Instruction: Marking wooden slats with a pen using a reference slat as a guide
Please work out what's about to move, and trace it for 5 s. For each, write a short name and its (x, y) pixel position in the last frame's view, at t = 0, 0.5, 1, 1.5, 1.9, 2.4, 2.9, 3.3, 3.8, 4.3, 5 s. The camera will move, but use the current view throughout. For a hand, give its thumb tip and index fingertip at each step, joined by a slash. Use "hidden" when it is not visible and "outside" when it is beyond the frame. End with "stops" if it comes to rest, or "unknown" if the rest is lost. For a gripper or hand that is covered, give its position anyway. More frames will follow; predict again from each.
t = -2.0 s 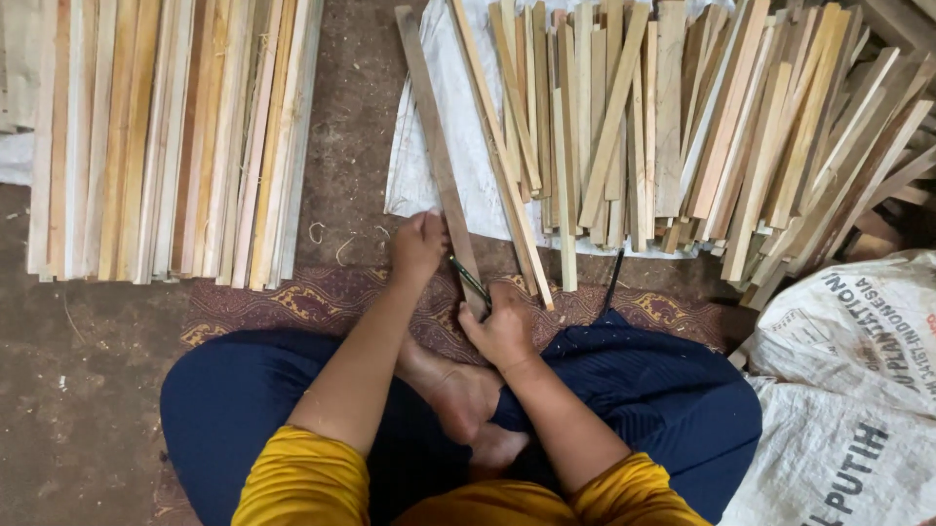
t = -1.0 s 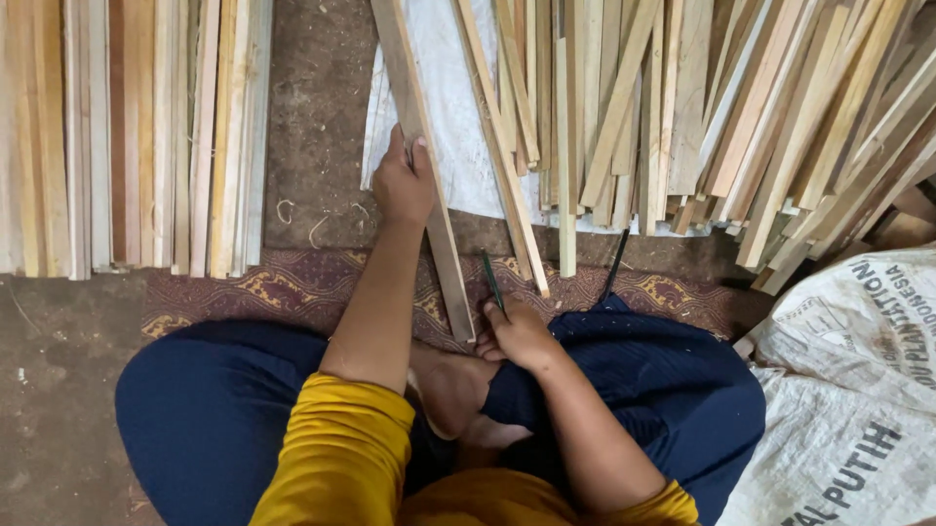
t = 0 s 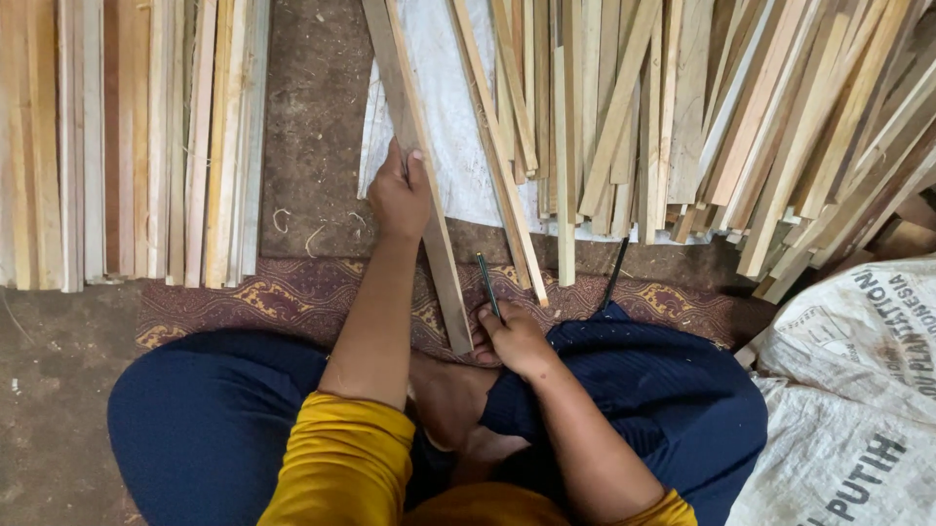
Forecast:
dark green pen: (488, 289) (489, 286) (489, 285) (482, 281) (479, 285) (478, 285) (480, 279) (472, 273) (472, 13) outside (471, 172)
left hand: (418, 154)/(397, 138) (418, 157)/(394, 140) (423, 160)/(398, 141) (422, 160)/(397, 138) (420, 157)/(398, 137) (421, 159)/(397, 141) (424, 158)/(401, 139) (422, 158)/(400, 138) (420, 160)/(416, 138) (418, 160)/(412, 132) (416, 169)/(414, 142)
right hand: (483, 314)/(477, 320) (482, 309)/(473, 316) (482, 309)/(472, 318) (478, 304)/(470, 313) (475, 308)/(468, 314) (474, 308)/(466, 314) (477, 301)/(467, 311) (473, 295)/(468, 310) outside outside (432, 167)/(433, 166)

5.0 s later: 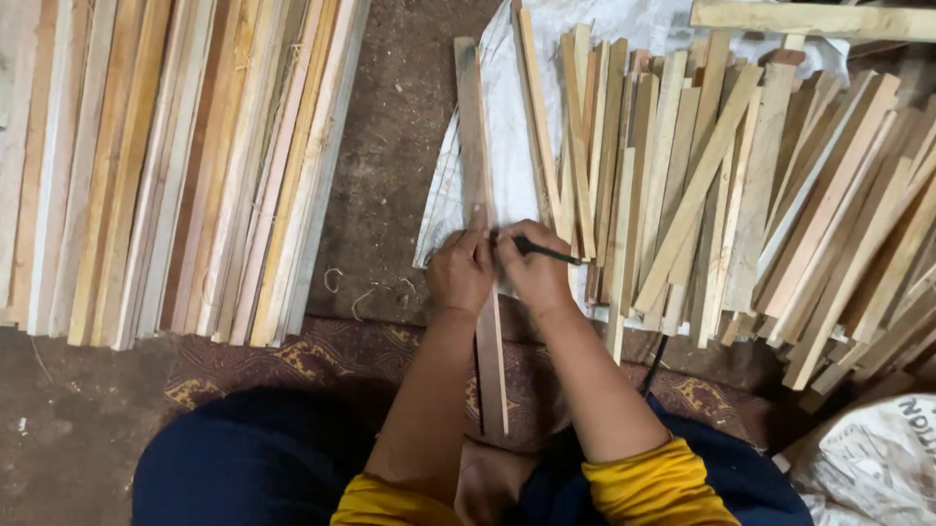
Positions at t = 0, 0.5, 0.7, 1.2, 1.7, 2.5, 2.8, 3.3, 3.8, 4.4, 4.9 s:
flat dark brown reference slat: (481, 237) (480, 235) (476, 229) (457, 229) (469, 231) (469, 231) (469, 231) (469, 231) (469, 231) (469, 231) (470, 244)
dark green pen: (541, 250) (552, 429) (552, 460) (529, 410) (525, 383) (327, 101) (291, 70) (265, 83) (567, 275) (577, 351) (495, 361)
thin pale yellow slat: (491, 237) (494, 243) (492, 238) (491, 244) (497, 241) (292, 99) (281, 103) (275, 94) (271, 111) hidden hidden
thin pale pinkish slat: (553, 190) (553, 190) (553, 190) (553, 190) (553, 190) (553, 190) (553, 190) (553, 190) (560, 179) (528, 245) (448, 238)
left hand: (483, 237)/(485, 211) (483, 234)/(489, 218) (478, 238)/(481, 210) (464, 234)/(451, 204) (502, 310)/(484, 283) (317, 290)/(274, 255) (267, 253)/(257, 240) (301, 243)/(277, 229) (301, 249)/(286, 248) (494, 327)/(483, 297) (454, 285)/(440, 266)
right hand: (502, 240)/(503, 239) (516, 404)/(512, 406) (520, 448)/(518, 443) (518, 410)/(515, 402) (505, 412)/(514, 416) (302, 144)/(320, 146) (282, 104)/(299, 108) (257, 125)/(274, 82) (559, 296)/(577, 282) (537, 378)/(541, 385) (479, 396)/(507, 365)

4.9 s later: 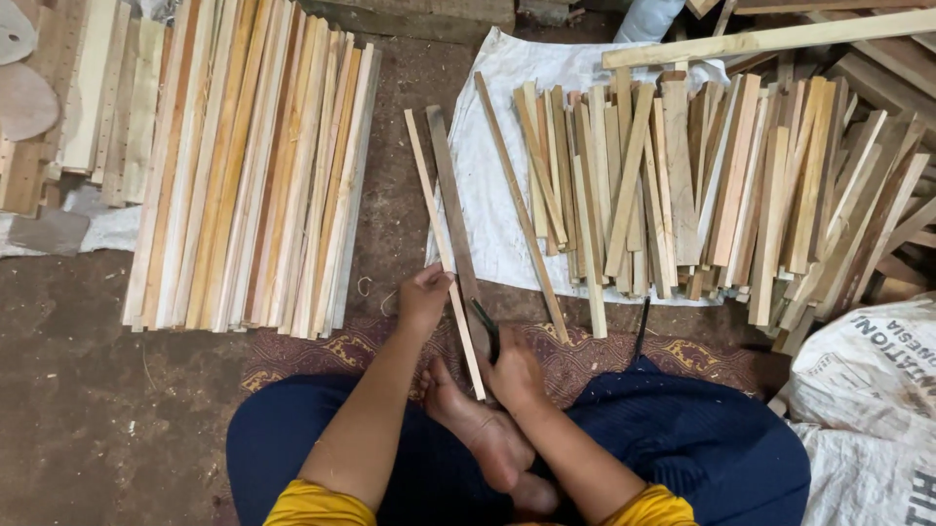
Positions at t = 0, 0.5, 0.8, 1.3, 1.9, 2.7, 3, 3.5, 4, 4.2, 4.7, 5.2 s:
flat dark brown reference slat: (461, 251) (505, 230) (500, 224) (458, 231) (462, 240) (461, 238) (461, 240) (460, 239) (462, 241) (461, 242) stops
dark green pen: (486, 327) (534, 315) (527, 317) (482, 315) (527, 343) (525, 344) (521, 345) (517, 343) (519, 341) (520, 318) (499, 135) (469, 105)
thin pale pinkish slat: (445, 254) (473, 251) (475, 251) (471, 229) (473, 235) (472, 235) (472, 236) (472, 236) (473, 238) (472, 239) stops
left hand: (449, 276)/(438, 267) (483, 279)/(471, 269) (485, 283)/(473, 276) (461, 211)/(448, 205) (461, 207)/(444, 200) (461, 207)/(444, 199) (460, 208)/(445, 199) (459, 210)/(444, 202) (460, 210)/(445, 200) (458, 208)/(446, 198) (457, 205)/(451, 186) (456, 216)/(450, 192)
right hand: (475, 355)/(496, 333) (528, 345)/(546, 341) (516, 346)/(538, 341) (484, 338)/(502, 325) (516, 363)/(516, 371) (517, 358)/(512, 366) (515, 360)/(510, 368) (505, 371)/(510, 370) (505, 370)/(510, 368) (516, 335)/(517, 347) (469, 127)/(469, 125) (447, 108)/(445, 108)

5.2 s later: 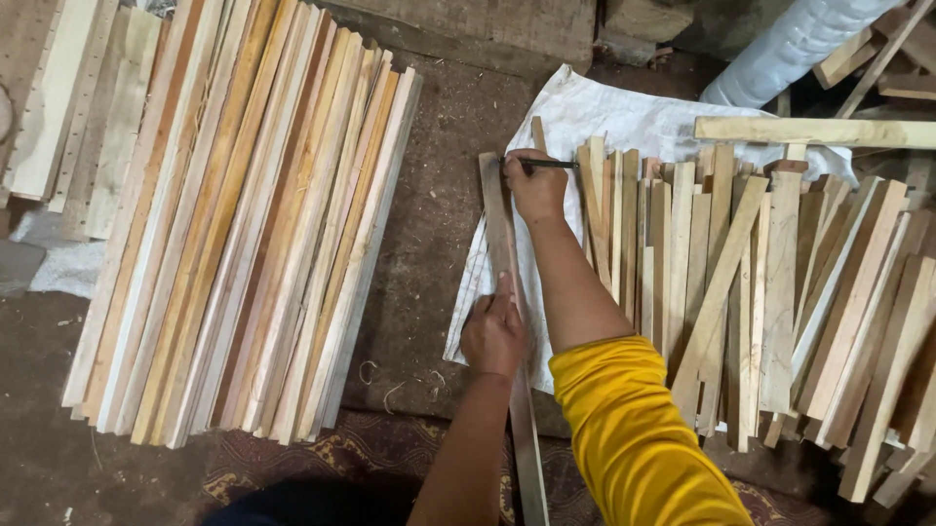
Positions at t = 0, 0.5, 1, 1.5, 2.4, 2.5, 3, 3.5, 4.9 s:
flat dark brown reference slat: (512, 343) (512, 333) (506, 318) (504, 315) (491, 342) (502, 349) stops
dark green pen: (541, 162) (560, 270) (587, 451) outside (562, 488) (572, 490) (617, 477) (468, 236) (356, 262)
thin pale pinkish slat: (522, 343) (522, 338) (520, 329) (519, 327) (529, 353) (534, 365) (538, 430) (428, 316) (326, 256)
left hand: (510, 304)/(506, 275) (510, 298)/(507, 268) (505, 294)/(505, 271) (504, 295)/(505, 271) (528, 386)/(515, 362) (541, 426)/(510, 395) (538, 468)/(525, 443) (419, 483)/(397, 436) (344, 369)/(320, 331)
right hand: (512, 162)/(509, 161) (525, 267)/(522, 266) (544, 436)/(540, 433) outside (546, 513)/(559, 503) (544, 521)/(560, 523) (582, 491)/(573, 518) (440, 271)/(440, 284) (348, 295)/(362, 301)

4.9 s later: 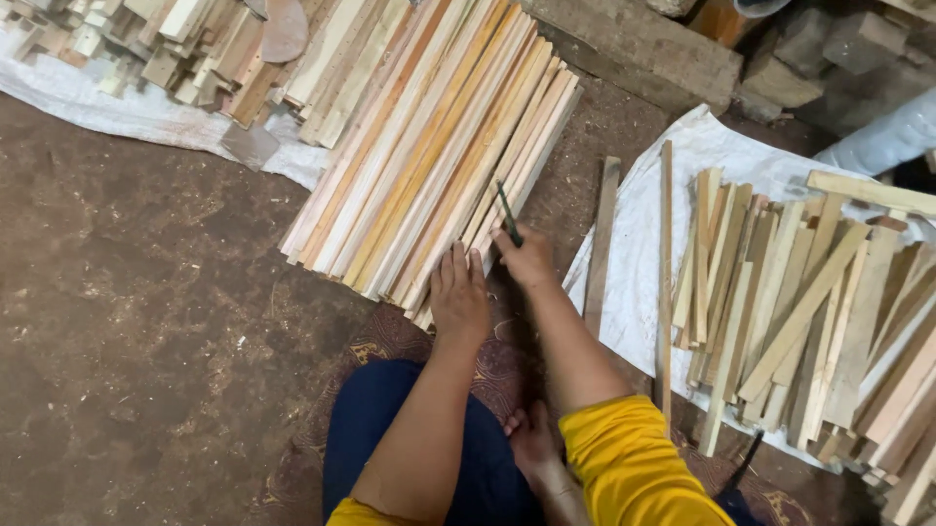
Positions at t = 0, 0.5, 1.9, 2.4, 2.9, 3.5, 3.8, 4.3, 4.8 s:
flat dark brown reference slat: (594, 307) (594, 307) (598, 306) (598, 307) (589, 303) (642, 315) (630, 307) (630, 297) (623, 298)
dark green pen: (507, 213) (647, 396) (615, 392) (614, 390) (602, 408) (609, 441) (606, 429) (621, 449) (623, 446)
thin pale pinkish slat: (499, 197) (517, 202) hidden hidden hidden hidden hidden hidden hidden
thin tan slat with a grey side: (665, 285) (665, 285) (660, 303) (657, 304) (653, 312) (655, 324) (644, 314) (638, 304) (632, 304)
left hand: (481, 287)/(473, 253) (569, 334)/(562, 304) (598, 361)/(583, 325) (600, 361)/(583, 325) (586, 338)/(576, 331) (636, 332)/(633, 332) (638, 290)/(633, 285) (637, 283)/(631, 278) (630, 285)/(623, 279)
right hand: (493, 236)/(499, 246) (636, 413)/(634, 425) (617, 420)/(629, 428) (616, 420)/(627, 430) (616, 427)/(625, 444) (607, 463)/(603, 459) (606, 454)/(603, 444) (610, 465)/(600, 464) (596, 461)/(593, 456)

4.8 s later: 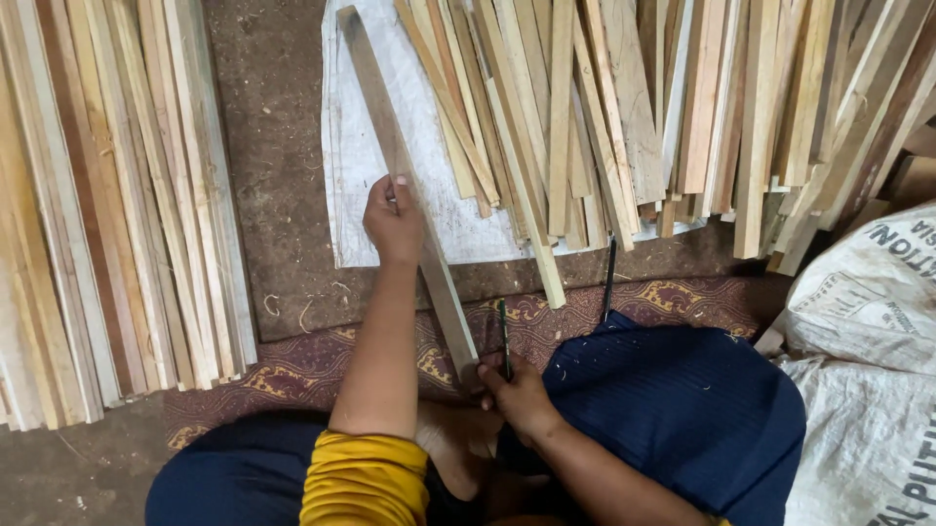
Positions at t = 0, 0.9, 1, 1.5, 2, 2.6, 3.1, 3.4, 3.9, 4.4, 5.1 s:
dark green pen: (505, 339) (499, 339) (500, 339) (503, 337) (506, 338) (505, 335) (503, 339) (503, 339) (504, 338) (505, 336) (497, 296)
left hand: (400, 183)/(397, 178) (405, 181)/(398, 173) (406, 182)/(397, 172) (406, 178)/(398, 173) (408, 181)/(396, 175) (411, 180)/(400, 174) (411, 178)/(399, 175) (408, 177)/(395, 169) (410, 180)/(397, 175) (408, 177)/(399, 173) (413, 181)/(378, 157)
right hand: (483, 373)/(481, 369) (479, 375)/(475, 369) (479, 375)/(476, 369) (485, 366)/(478, 365) (476, 371)/(478, 364) (476, 369)/(478, 364) (476, 371)/(480, 367) (477, 373)/(478, 367) (477, 368)/(478, 365) (475, 370)/(479, 366) (490, 315)/(487, 343)

